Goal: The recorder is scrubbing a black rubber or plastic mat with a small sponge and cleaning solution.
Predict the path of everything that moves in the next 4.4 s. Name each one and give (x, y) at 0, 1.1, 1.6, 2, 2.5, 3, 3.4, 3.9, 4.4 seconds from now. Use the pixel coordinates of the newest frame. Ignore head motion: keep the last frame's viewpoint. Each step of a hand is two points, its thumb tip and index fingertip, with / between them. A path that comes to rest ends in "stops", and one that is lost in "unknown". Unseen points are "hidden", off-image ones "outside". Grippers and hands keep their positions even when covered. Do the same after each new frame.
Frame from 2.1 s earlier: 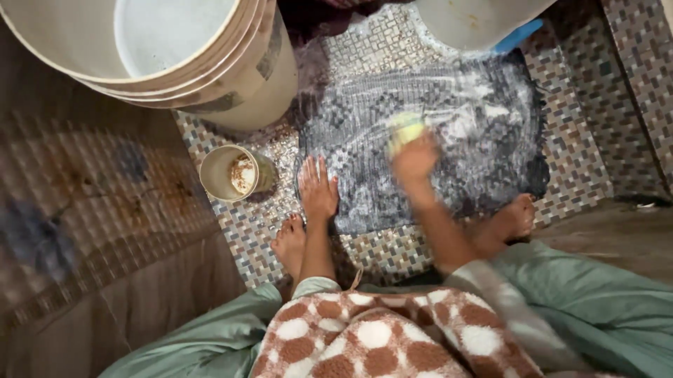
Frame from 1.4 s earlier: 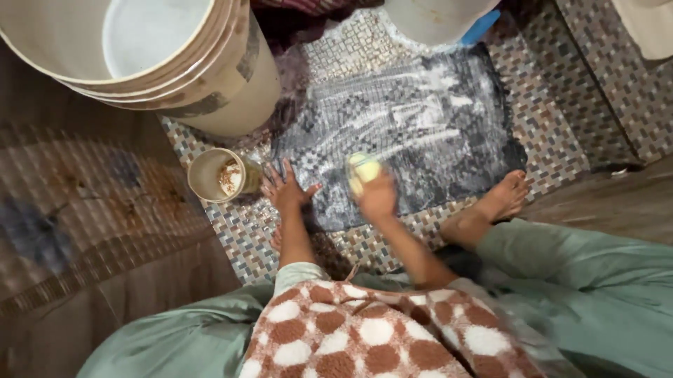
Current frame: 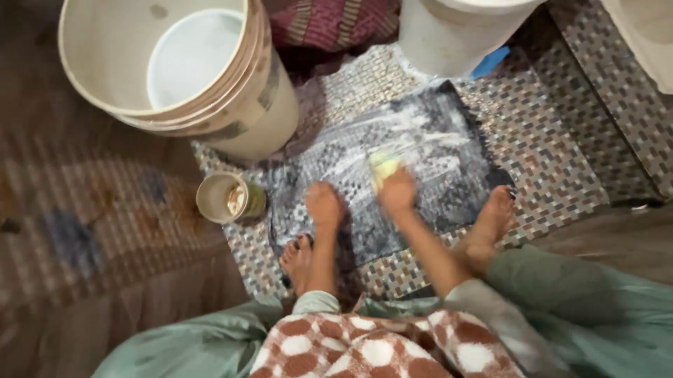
dark grey patterned mat: (384, 176) (387, 200) (380, 196) (377, 190) (377, 190) (377, 190) (377, 190) (377, 190) (369, 156)
yellow oval scrub brush: (386, 170) (424, 133) (439, 112) (424, 104) (407, 131) (393, 148) (364, 172) (443, 159) (414, 159)
left hand: (323, 193)/(316, 189) (362, 214)/(342, 217) (353, 213)/(340, 217) (382, 198)/(341, 170) (381, 202)/(335, 175) (379, 204)/(333, 176) (375, 204)/(331, 173) (377, 198)/(330, 167) (361, 159)/(323, 124)
right hand: (383, 183)/(400, 168) (409, 146)/(422, 134) (421, 127)/(429, 105) (410, 118)/(414, 97) (396, 148)/(399, 130) (390, 162)/(398, 148) (364, 192)/(351, 173) (424, 166)/(443, 146) (399, 170)/(410, 148)

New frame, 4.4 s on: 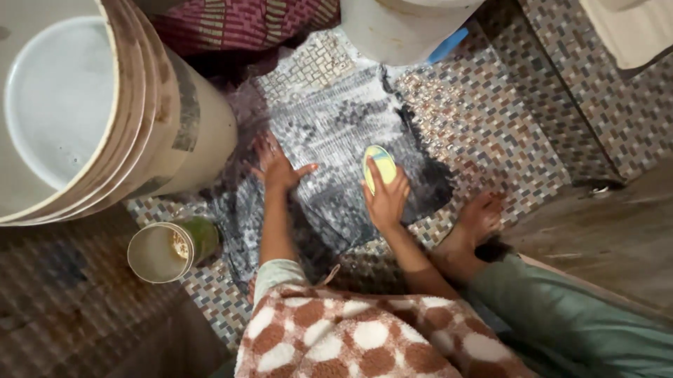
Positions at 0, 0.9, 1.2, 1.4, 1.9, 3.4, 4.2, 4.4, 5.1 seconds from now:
dark grey patterned mat: (328, 173) (316, 183) stops
yellow oval scrub brush: (380, 169) (397, 179) (369, 207) (377, 215) (341, 210) (364, 179) (440, 170) (444, 195) (444, 195)
small plastic tub with green label: (170, 249) (170, 249) (170, 249) (170, 249) (170, 249) (170, 249) (170, 249) (179, 247) (366, 234)
left hand: (319, 170)/(265, 133) (356, 238)/(299, 210) (357, 241)/(301, 209) (357, 241)/(299, 207) (352, 242)/(298, 209) (357, 243)/(298, 211) (245, 220)/(184, 227) (225, 245)/(188, 237) (332, 232)/(340, 208)
right hand: (363, 182)/(373, 158) (392, 186)/(386, 164) (378, 200)/(384, 176) (380, 210)/(385, 186) (345, 212)/(346, 190) (365, 185)/(388, 157) (410, 163)/(428, 134) (388, 176)/(402, 145) (364, 169)/(350, 175)

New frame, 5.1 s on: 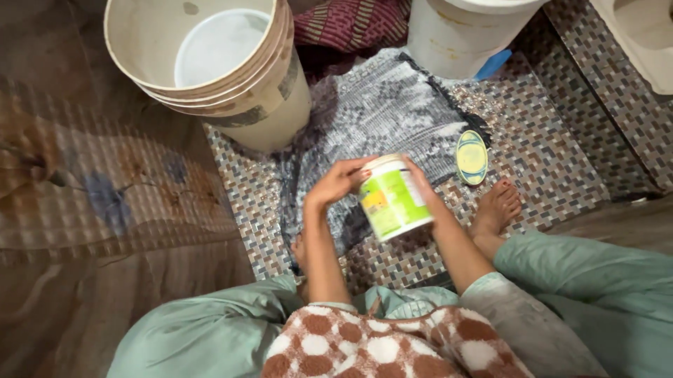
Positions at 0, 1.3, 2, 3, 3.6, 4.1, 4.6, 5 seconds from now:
small plastic tub with green label: (393, 197) outside outside outside (350, 174) (355, 169) (308, 178) (383, 139)
left hand: (366, 175)/(376, 161) (362, 157)/(370, 153) (363, 157)/(369, 156) (374, 140)/(383, 137) (320, 178)/(341, 173) (331, 163)/(338, 163) (292, 183)/(310, 173) (350, 161)/(364, 160)
right hand: (399, 155)/(387, 163) (470, 8)/(474, 21) outside outside (393, 165)/(390, 161) (395, 152)/(396, 148) (330, 177)/(314, 153) (404, 158)/(412, 132)

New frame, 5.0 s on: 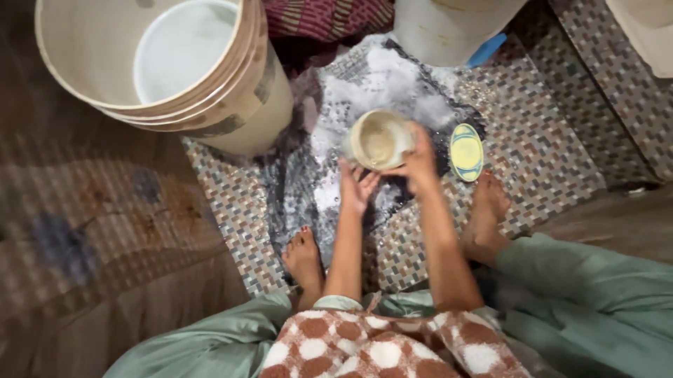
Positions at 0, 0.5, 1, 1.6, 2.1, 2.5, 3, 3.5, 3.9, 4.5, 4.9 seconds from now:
yellow oval scrub brush: (466, 152) (466, 152) (452, 148) (396, 160) (390, 164) (401, 172) (412, 157) (447, 147) (475, 153) (467, 138) (425, 154)
small plastic tub with green label: (379, 142) (550, 128) (554, 122) stops
left hand: (341, 160)/(356, 155) (399, 193)/(404, 163) (415, 179)/(421, 158) (398, 189)/(377, 160) (402, 195)/(363, 160) (391, 206)/(361, 160) (389, 209)/(359, 163) (386, 204)/(362, 157) (378, 205)/(353, 155) (382, 211)/(355, 161) (379, 214)/(351, 164)
right hand: (402, 155)/(408, 125) (555, 148)/(583, 142) (442, 159)/(476, 154) (392, 179)/(410, 157) (402, 167)/(397, 148) (406, 189)/(405, 179) (401, 179)/(427, 157) (427, 159)/(435, 139) (454, 161)/(472, 152) (448, 143)/(463, 128) (412, 170)/(432, 161)

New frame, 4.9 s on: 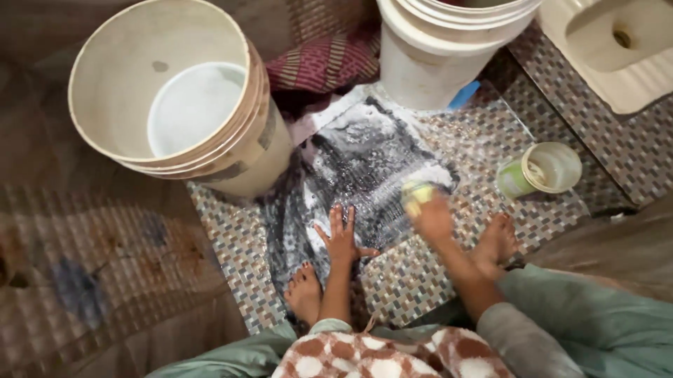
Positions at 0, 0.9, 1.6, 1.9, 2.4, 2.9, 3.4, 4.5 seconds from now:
yellow oval scrub brush: (419, 198) (371, 231) (414, 198) (378, 224) (372, 220) (372, 210) (386, 201) (366, 215)
left hand: (378, 258)/(348, 209) (376, 257)/(344, 208) (377, 258)/(344, 208) (378, 259)/(344, 209) (368, 250)/(344, 207) (364, 248)/(335, 212) (381, 257)/(345, 214) (384, 264)/(350, 217)
right hand: (408, 213)/(426, 204) (373, 245)/(366, 230) (406, 212)/(411, 195) (378, 243)/(370, 224) (377, 226)/(375, 216) (370, 228)/(362, 206) (386, 214)/(384, 206) (375, 221)/(371, 209)

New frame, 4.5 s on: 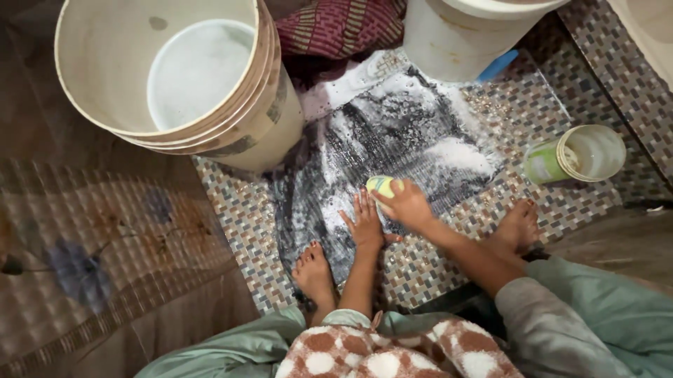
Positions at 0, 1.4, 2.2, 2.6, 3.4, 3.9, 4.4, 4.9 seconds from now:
dark grey patterned mat: (373, 166) (351, 183) (356, 189) (356, 191) (405, 183) stops
yellow oval scrub brush: (384, 190) (390, 166) (392, 195) (440, 175) (451, 152) (464, 143) (481, 163) (485, 146)
left hand: (400, 242)/(366, 191) (428, 246)/(425, 223) (432, 242)/(428, 221) (385, 213)/(361, 200) (401, 198)/(382, 177) (394, 206)/(368, 168) (389, 222)/(364, 168) (386, 224)/(358, 170)
right hand: (393, 196)/(389, 183) (381, 179)/(382, 151) (383, 200)/(392, 171) (425, 177)/(447, 157) (432, 158)/(462, 136) (441, 154)/(456, 134) (435, 189)/(446, 166) (463, 155)/(471, 135)

